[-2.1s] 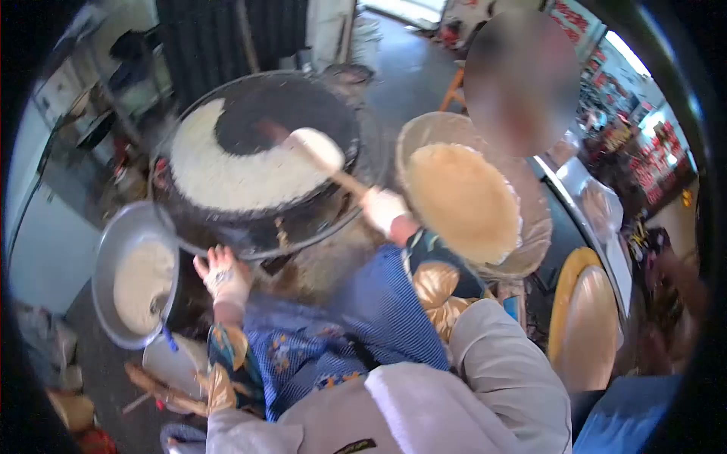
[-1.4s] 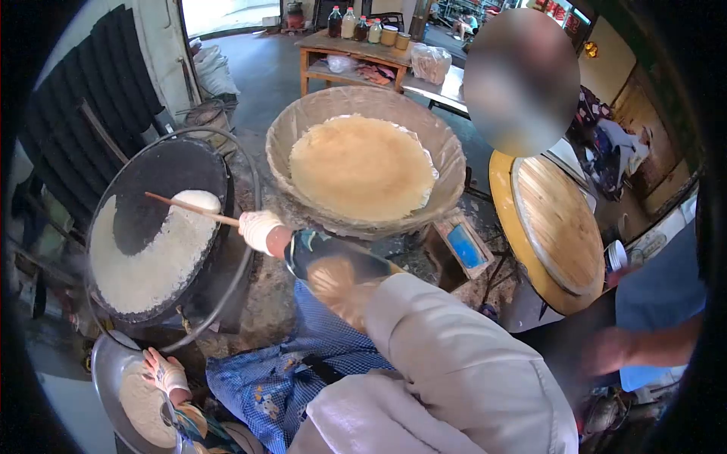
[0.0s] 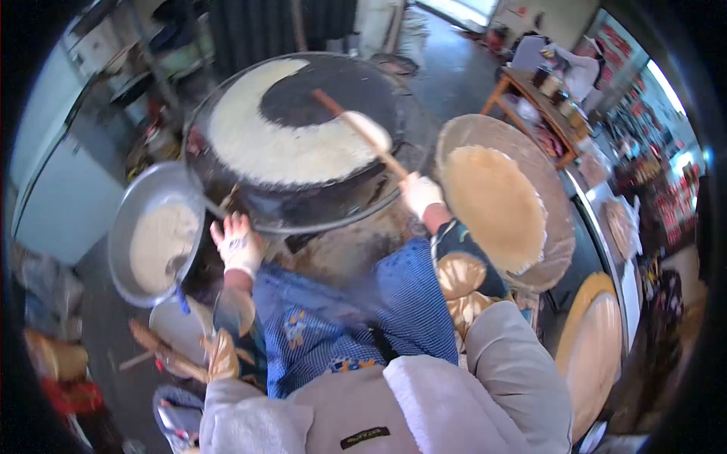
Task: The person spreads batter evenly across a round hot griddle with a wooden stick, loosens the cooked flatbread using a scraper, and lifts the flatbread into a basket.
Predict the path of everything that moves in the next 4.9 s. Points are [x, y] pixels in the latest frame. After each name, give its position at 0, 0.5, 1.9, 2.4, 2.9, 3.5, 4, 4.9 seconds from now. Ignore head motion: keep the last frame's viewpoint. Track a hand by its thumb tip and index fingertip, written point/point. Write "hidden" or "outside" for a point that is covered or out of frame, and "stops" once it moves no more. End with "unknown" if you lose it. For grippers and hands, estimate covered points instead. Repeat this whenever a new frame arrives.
long flat wooden spreading stick: [367, 138] [357, 138] [368, 141] [339, 148] [371, 136] [368, 136] [353, 151] [342, 153]
round rotating griddle with metal ring: [304, 123] [292, 129] [283, 148] [277, 137] [285, 136] [280, 138] [275, 142] [279, 146]
left hand: [255, 238]/[243, 218] [246, 233]/[236, 216] [238, 229]/[233, 215] [311, 244]/[304, 225] [286, 240]/[276, 225] [253, 236]/[241, 218] [273, 227]/[264, 210] [266, 233]/[259, 219]

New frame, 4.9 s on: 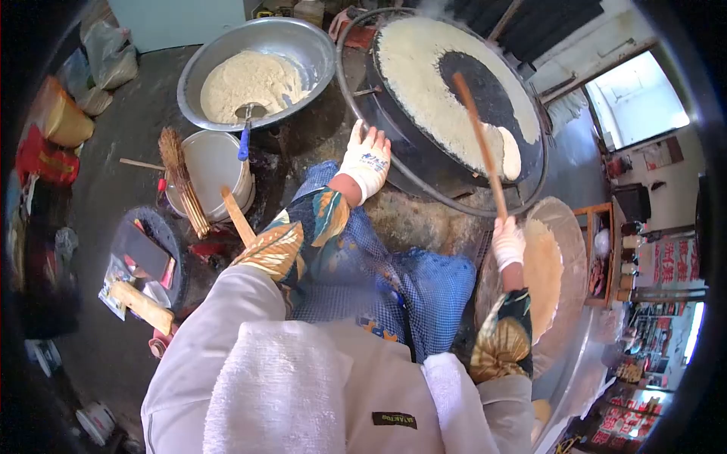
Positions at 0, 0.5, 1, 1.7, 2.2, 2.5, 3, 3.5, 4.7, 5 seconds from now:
long flat wooden spreading stick: [483, 150] [512, 158] [504, 158] [509, 159] [486, 159] [484, 146] [474, 183] [477, 136] [487, 152] [485, 143]
round rotating griddle with metal ring: [454, 100] [452, 97] [456, 99] [461, 102] [468, 105] [469, 101] [473, 102] [459, 92] [471, 104] [466, 103]
lump of white dough: [509, 153] [515, 160] [512, 159] [515, 162] [498, 157] [499, 153] [476, 141] [479, 124] [489, 119] [490, 114]
left hand: [380, 154]/[383, 138] [359, 126]/[360, 113] [400, 193]/[411, 169] [370, 155]/[376, 135] [403, 170]/[413, 158] [416, 203]/[429, 177] [420, 205]/[430, 183] [408, 192]/[411, 166] [378, 159]/[386, 134] [361, 138]/[368, 112]
right hand: [499, 220]/[507, 223] [510, 220]/[516, 225] [505, 216]/[510, 223] [505, 217]/[511, 224] [494, 228]/[501, 235] [495, 222]/[500, 229] [493, 260]/[501, 262] [497, 205]/[504, 212] [504, 217]/[507, 225] [504, 207]/[510, 214]

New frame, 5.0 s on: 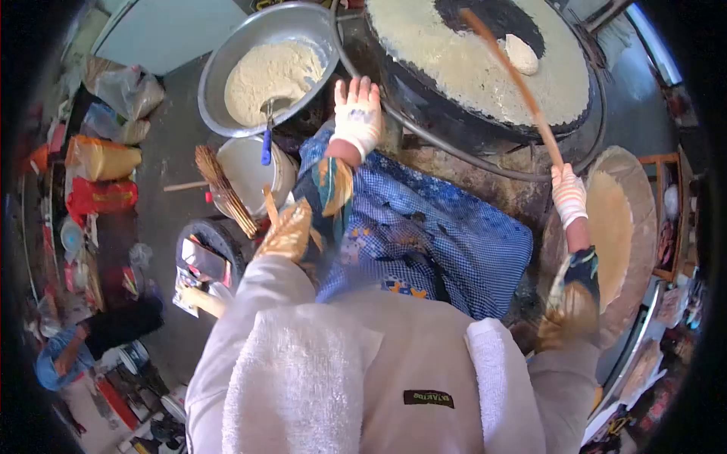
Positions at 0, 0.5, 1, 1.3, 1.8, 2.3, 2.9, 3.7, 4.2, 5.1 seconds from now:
long flat wooden spreading stick: [524, 90] [539, 81] [549, 88] [553, 100] [531, 104] [547, 88] [535, 80] [545, 89] [537, 99] [552, 106]
round rotating griddle with metal ring: [483, 48] [477, 57] [479, 51] [496, 40] [519, 46] [510, 44] [480, 35] [462, 47] [483, 56] [481, 58]
lump of white dough: [521, 54] [528, 48] [535, 49] [539, 48] [543, 58] [542, 53] [529, 52] [530, 54] [535, 66] [542, 69]
left hand: [375, 114]/[373, 85] [425, 160]/[427, 133] [388, 129]/[388, 106] [363, 107]/[363, 80] [445, 169]/[458, 148] [396, 151]/[402, 122] [354, 96]/[353, 69] [401, 147]/[401, 135] [363, 104]/[366, 87] [402, 142]/[400, 123]
right hand: [556, 167]/[564, 174] [561, 156]/[570, 162] [570, 161]/[576, 169] [570, 174]/[572, 181] [556, 180]/[561, 184] [561, 160]/[567, 168] [558, 164]/[566, 170] [567, 172]/[573, 175] [561, 179]/[568, 185] [570, 183]/[578, 188]

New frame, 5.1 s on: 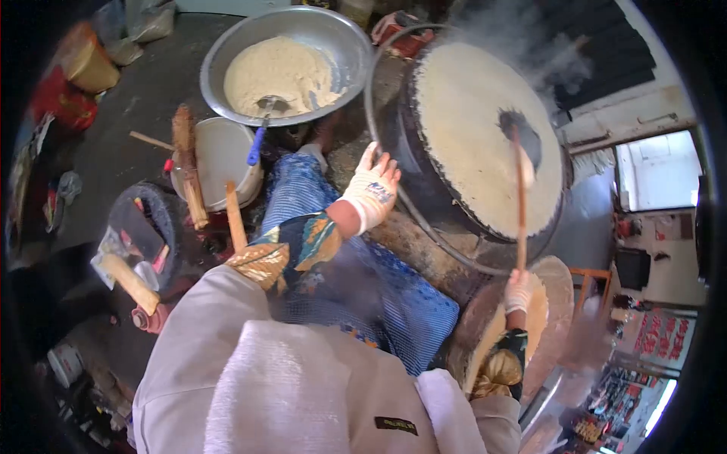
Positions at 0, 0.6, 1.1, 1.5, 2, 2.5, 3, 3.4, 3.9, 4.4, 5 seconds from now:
long flat wooden spreading stick: [521, 202] [524, 198] [508, 192] [522, 208] [517, 210] [521, 197] [518, 236] [516, 219] [513, 202] [526, 211] [494, 198]
lump of white dough: [526, 169] [529, 172] [525, 171] [527, 176] [530, 182] [531, 172] [538, 177] [544, 171] [541, 155] [549, 157] [529, 140]
left hand: [388, 189]/[392, 171] [405, 186]/[411, 164] [391, 196]/[398, 178] [369, 143]/[378, 122] [408, 228]/[413, 214] [363, 143]/[360, 139] [366, 120]/[360, 115] [399, 214]/[401, 191] [390, 304]/[414, 276] [420, 327]/[446, 306] [307, 160]/[308, 134]
right hand: [515, 270]/[520, 276] [515, 267]/[520, 271] [509, 267]/[515, 273] [517, 274]/[522, 278] [511, 280]/[513, 286] [517, 250]/[507, 266] [485, 289]/[486, 278] [492, 269]/[492, 258] [491, 244]/[493, 235] [496, 250]/[495, 236] [472, 244]/[474, 233]

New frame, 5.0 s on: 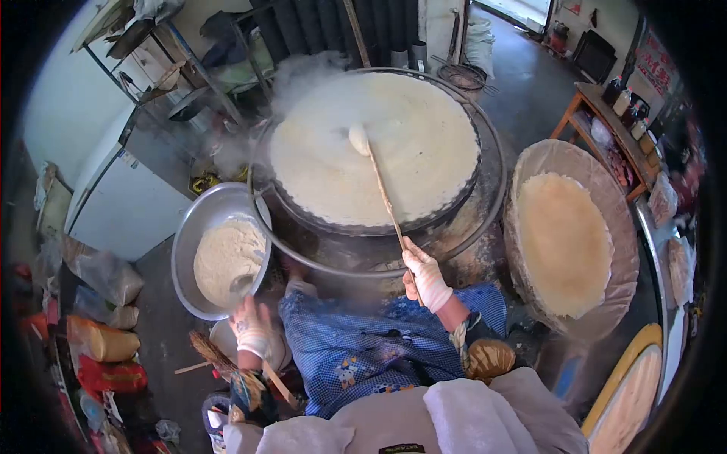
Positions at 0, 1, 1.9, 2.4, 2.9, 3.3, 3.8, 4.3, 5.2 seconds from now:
long flat wooden spreading stick: [387, 204] [398, 229] [396, 202] [397, 210] [354, 211] [448, 185] [347, 243] [365, 205] [385, 209]
lump of white dough: [359, 140] [375, 154] [347, 130] hidden hidden hidden hidden hidden hidden
metal ladle with blue handle: [242, 295] [235, 282] [335, 170] [231, 274] [238, 297] [242, 295] [249, 293] stops
left hand: [264, 309]/[250, 295] [254, 312]/[240, 297] [335, 173]/[344, 173] [226, 294]/[232, 296] [230, 278]/[219, 266] [283, 252]/[288, 233] [368, 299]/[373, 276] [331, 272]/[322, 263] [351, 282]/[343, 268]
right hand: [405, 254]/[405, 241] [413, 293]/[411, 280] [425, 261]/[423, 246] [462, 258]/[455, 238] [379, 260]/[378, 244] [452, 244]/[455, 227] [384, 286]/[376, 275] [413, 254]/[401, 242] [414, 258]/[409, 244]

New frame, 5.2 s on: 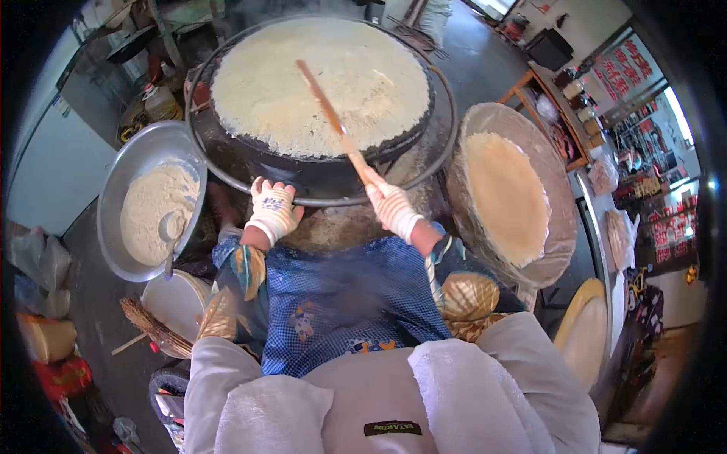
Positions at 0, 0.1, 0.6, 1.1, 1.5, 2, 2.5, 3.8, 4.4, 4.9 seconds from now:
long flat wooden spreading stick: [341, 132] [339, 140] [379, 120] [350, 145] [404, 75] [426, 88] [230, 231] [224, 306] [297, 280] [373, 245]
round rotating griddle with metal ring: [320, 89] [323, 90] [327, 93] [332, 88] [325, 90] [334, 98] [336, 89] stops
flat wooden scraper: [224, 329] [224, 329] [224, 329] [224, 329] [224, 329] [224, 329] [224, 329] [176, 302] [202, 261] hidden
left hand: [299, 212]/[289, 197] [317, 213]/[305, 200] [362, 209]/[351, 194] [329, 209]/[322, 197] [247, 184]/[247, 180] [242, 177]/[241, 173] [403, 269]/[394, 264] [356, 301]/[363, 292] [369, 289]/[372, 278] [383, 298]/[363, 269]
right hand: [370, 185]/[365, 170] [371, 202]/[365, 187] [380, 159]/[378, 142] [409, 203]/[400, 189] [434, 113]/[429, 104] [449, 126]/[447, 117] [321, 265]/[303, 267] [256, 307]/[284, 331] [364, 294]/[337, 289] [445, 237]/[434, 228]

